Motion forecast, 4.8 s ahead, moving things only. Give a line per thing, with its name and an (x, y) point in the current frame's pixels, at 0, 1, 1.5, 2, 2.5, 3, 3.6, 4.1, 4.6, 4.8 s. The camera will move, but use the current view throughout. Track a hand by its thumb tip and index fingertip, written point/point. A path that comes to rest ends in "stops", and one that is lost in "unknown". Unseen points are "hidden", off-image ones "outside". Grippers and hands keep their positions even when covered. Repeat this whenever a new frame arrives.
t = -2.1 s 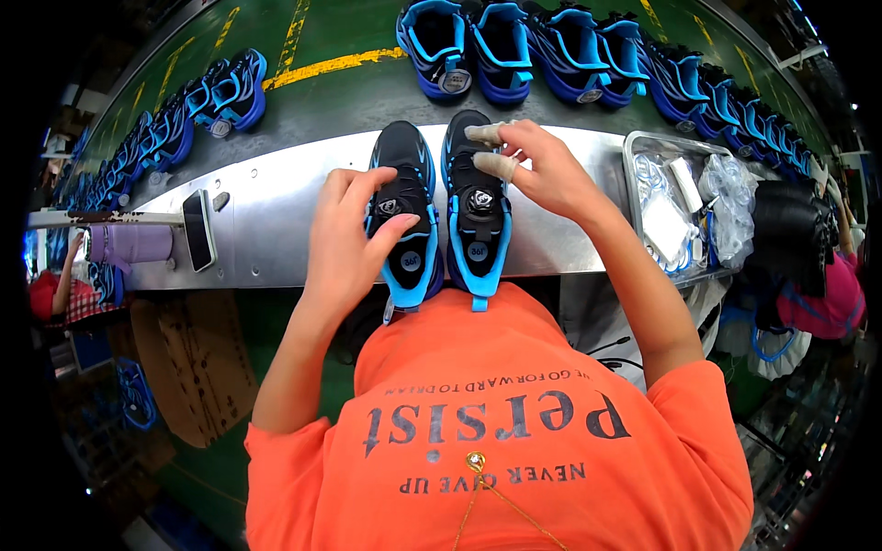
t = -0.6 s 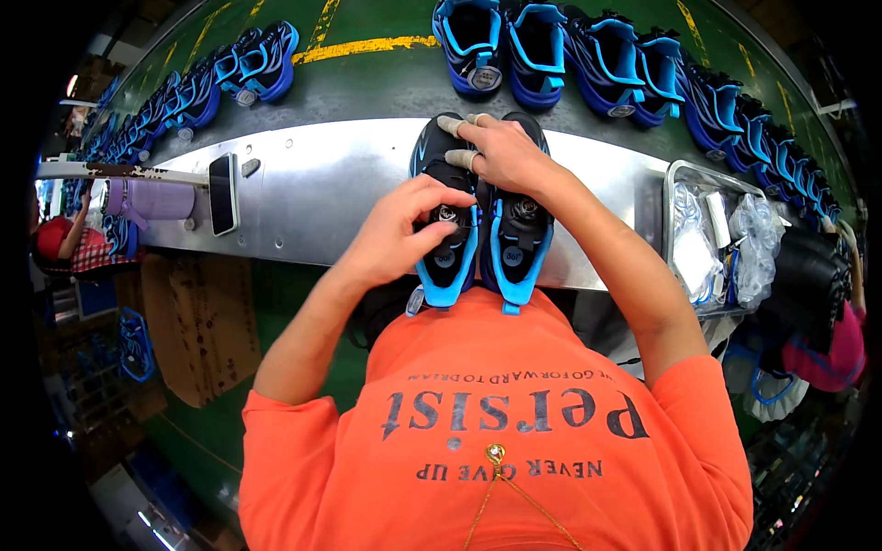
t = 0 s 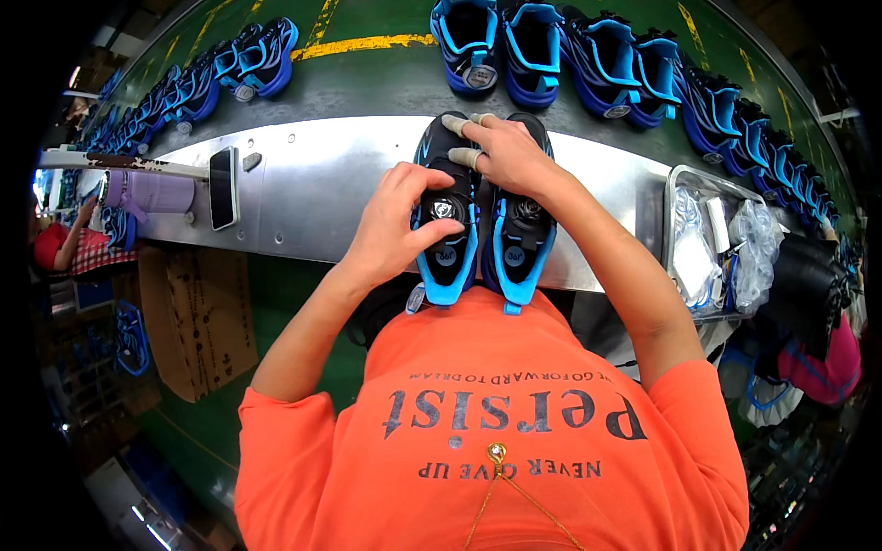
black and blue sneaker: (446, 211) (334, 99) (299, 34) stops
black and blue sneaker: (522, 214) (410, 125) (356, 46) stops
black and blue sneaker: (466, 41) (466, 41) (457, 32) (455, 211) (475, 216) (492, 210) (474, 219) (475, 220) (494, 229) (501, 217)
black and blue sneaker: (532, 52) (532, 52) (528, 36) (540, 204) (577, 249) (612, 247) (586, 275) (588, 278) (610, 281) (625, 241)
left hand: (446, 221)/(456, 187) (378, 86)/(363, 112) (474, 81)/(461, 71) (467, 281)/(467, 237) (503, 255)/(508, 244) (513, 253)/(523, 226) (517, 231)/(517, 217) (513, 222)/(518, 194) (519, 228)/(528, 199) (504, 231)/(509, 199)
right hand: (457, 156)/(447, 120) (566, 115)/(555, 109) (523, 95)/(530, 81) (574, 285)/(569, 236) (581, 253)/(561, 212) (577, 260)/(560, 222) (573, 231)/(569, 210) (579, 240)/(567, 215) (591, 245)/(581, 220) (578, 236)/(567, 206)

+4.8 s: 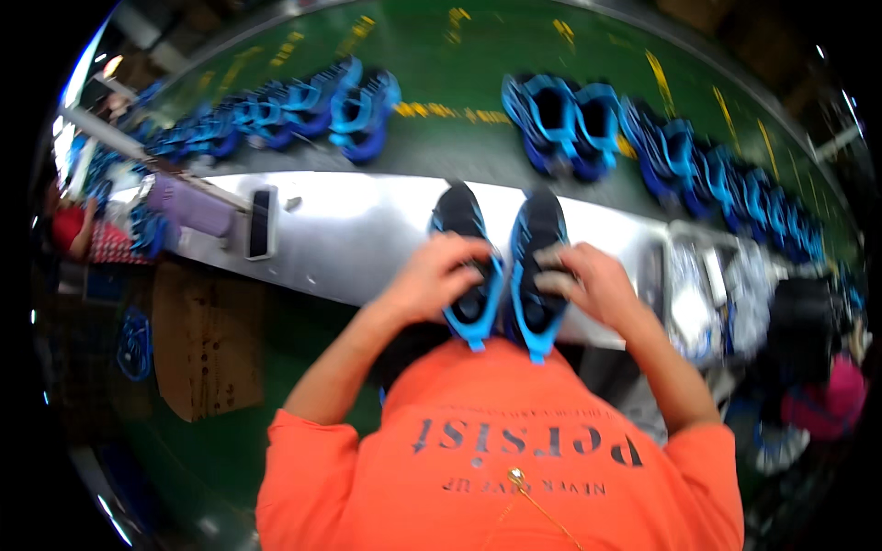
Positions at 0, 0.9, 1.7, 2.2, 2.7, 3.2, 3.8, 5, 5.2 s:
black and blue sneaker: (466, 262) (475, 261) (478, 262) (479, 263) (477, 262) (472, 264) (476, 256) (467, 238) (396, 203)
black and blue sneaker: (539, 271) (549, 273) (552, 272) (551, 271) (545, 269) (542, 271) (544, 270) (529, 266) (460, 223)
right hand: (548, 289)/(540, 261) (546, 294)/(543, 267) (545, 300)/(542, 271) (552, 290)/(549, 252) (555, 274)/(547, 249) (544, 266)/(532, 249) (564, 256)/(552, 236) (540, 278)/(536, 244) (577, 250)/(573, 217)

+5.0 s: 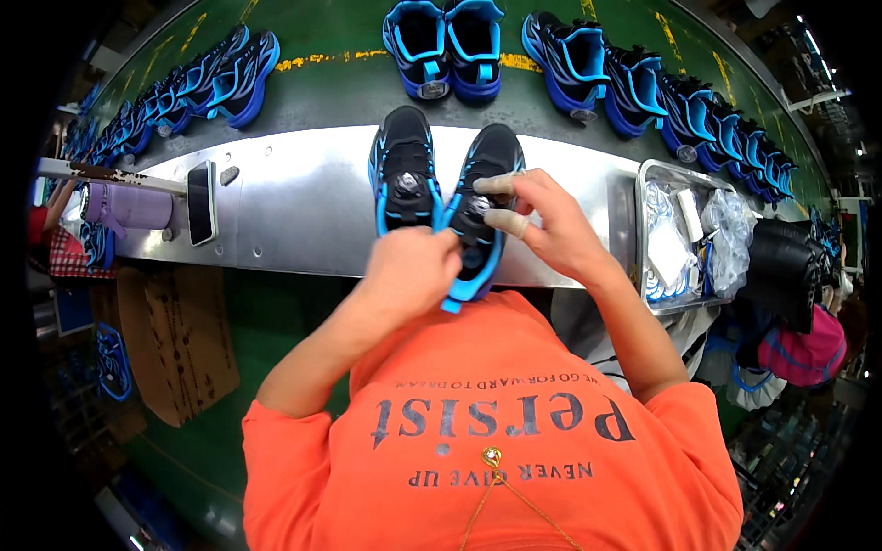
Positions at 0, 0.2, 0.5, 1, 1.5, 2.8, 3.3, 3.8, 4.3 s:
black and blue sneaker: (407, 186) (318, 158) (284, 32) stops
black and blue sneaker: (481, 209) (394, 168) (335, 49) (316, 63) stops
black and blue sneaker: (418, 48) (418, 48) (418, 48) (405, 123) (414, 197) (430, 225) (438, 224) (452, 223) (466, 225)
black and blue sneaker: (473, 50) (473, 50) (473, 50) (488, 137) (484, 198) (502, 216) (509, 214) (516, 213) (521, 215)
left hand: (451, 251)/(441, 250) (370, 175)/(363, 180) (352, 49)/(343, 46) (422, 189)/(418, 175) (404, 184)/(409, 142) (440, 232)/(438, 206) (440, 225)/(443, 203) (451, 226)/(450, 204) (446, 226)/(451, 192)
right hand: (496, 221)/(487, 183) (535, 185)/(527, 150) (503, 104)/(504, 74) (501, 188)/(511, 170) (506, 196)/(490, 143) (514, 233)/(502, 204) (508, 229)/(501, 202) (523, 241)/(506, 211) (527, 227)/(519, 198)

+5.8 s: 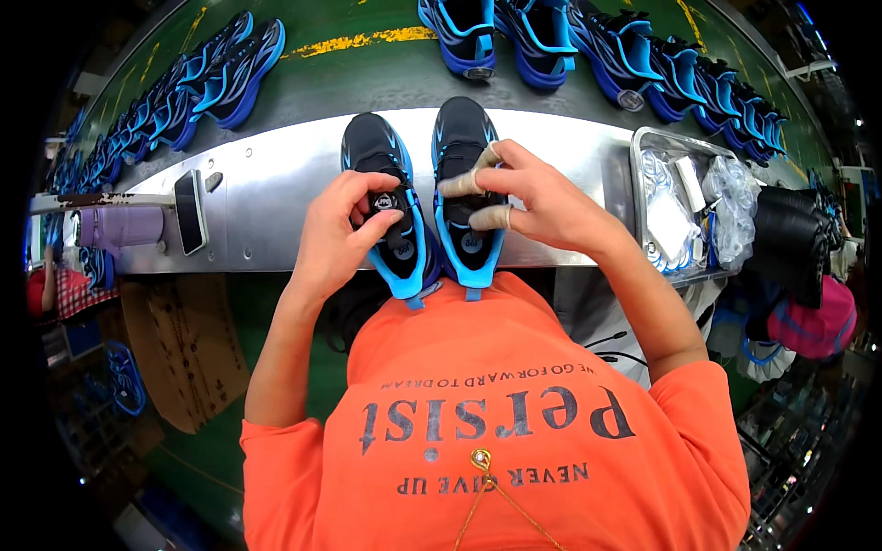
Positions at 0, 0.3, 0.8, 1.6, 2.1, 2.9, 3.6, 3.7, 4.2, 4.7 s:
black and blue sneaker: (386, 205) (382, 205) (386, 204) (390, 205) (387, 202) (383, 200) (382, 202) (378, 200) (382, 196) (255, 95)
black and blue sneaker: (469, 194) (467, 193) (467, 193) (465, 192) (457, 188) (453, 189) (453, 189) (453, 189) (461, 186) (315, 66)
left hand: (389, 215)/(393, 187) (389, 215)/(390, 187) (389, 214)/(388, 187) (393, 214)/(391, 177) (387, 219)/(386, 183) (379, 244)/(405, 243) (385, 265)/(403, 244) (402, 278)/(420, 259) (469, 257)/(459, 244) (300, 71)/(289, 76)
right hand: (473, 223)/(455, 191) (469, 216)/(461, 183) (467, 210)/(469, 185) (465, 211)/(462, 174) (465, 184)/(452, 165) (381, 219)/(358, 204) (423, 149)/(408, 120) (478, 123)/(465, 97) (469, 200)/(462, 167) (514, 103)/(510, 76)

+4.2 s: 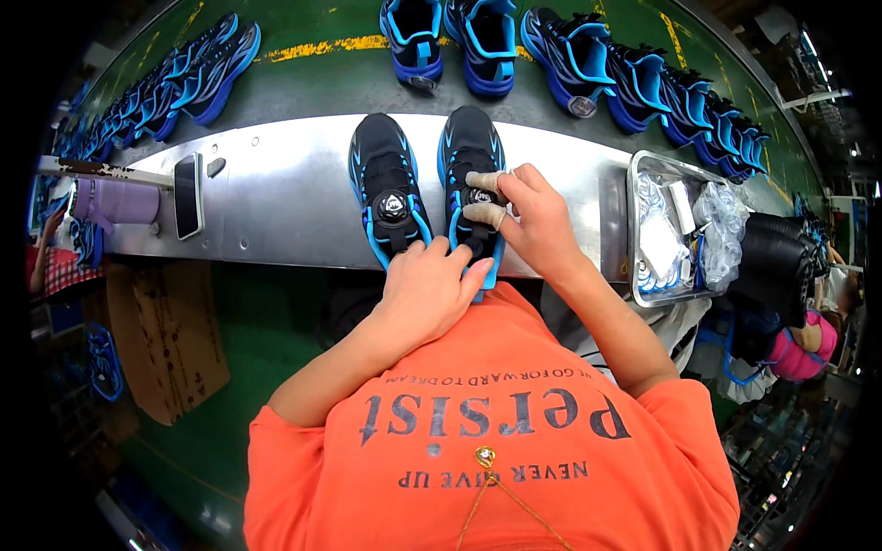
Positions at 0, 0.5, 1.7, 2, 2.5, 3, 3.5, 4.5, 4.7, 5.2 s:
black and blue sneaker: (390, 200) (263, 76) (267, 53) stops
black and blue sneaker: (471, 197) (332, 58) (316, 37) stops
black and blue sneaker: (413, 40) (413, 40) (422, 206) (420, 208) (423, 211) (419, 207) (424, 212) (441, 205) stops
black and blue sneaker: (485, 45) (485, 45) (494, 198) (498, 210) (501, 213) (498, 208) (505, 214) (515, 207) stops
left hand: (476, 267)/(465, 254) (320, 66)/(307, 69) (416, 205)/(434, 172) (408, 237)/(437, 221) (434, 216)/(431, 197) (441, 225)/(447, 211) (456, 224)/(458, 181) (443, 222)/(446, 182) (439, 222)/(443, 186) (440, 221)/(445, 191)
right hand: (480, 212)/(477, 179) (530, 121)/(527, 94) (497, 190)/(484, 151) (506, 235)/(489, 189) (508, 226)/(486, 203) (515, 220)/(505, 189) (525, 230)/(509, 203) (511, 228)/(499, 200) (512, 228)/(502, 201) (515, 225)/(506, 193)

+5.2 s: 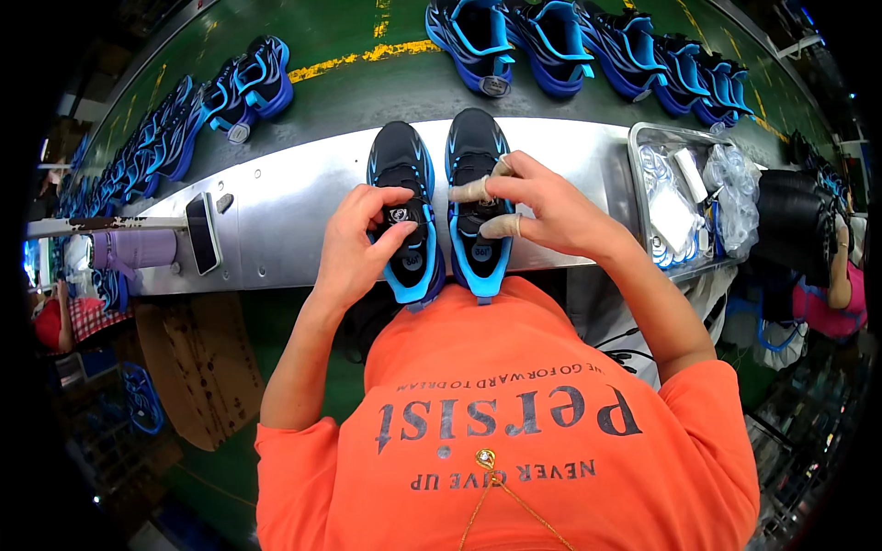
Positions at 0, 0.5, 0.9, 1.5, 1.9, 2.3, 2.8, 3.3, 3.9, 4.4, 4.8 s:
left hand: (408, 231)/(408, 199) (410, 225)/(415, 191) (445, 248)/(453, 230) (479, 236)/(496, 236) (477, 254)/(491, 253) (417, 224)/(412, 197) (391, 250)/(385, 240) (389, 260)/(397, 259) (416, 222)/(402, 202) (386, 255)/(398, 255) (390, 252)/(403, 247)
right hand: (485, 222)/(470, 191) (495, 211)/(479, 166) (487, 225)/(468, 193) (487, 217)/(468, 190) (481, 208)/(476, 180) (473, 192)/(463, 171) (406, 222)/(390, 202) (415, 197)/(398, 164) (428, 231)/(408, 190) (405, 221)/(382, 194) (403, 220)/(387, 203)

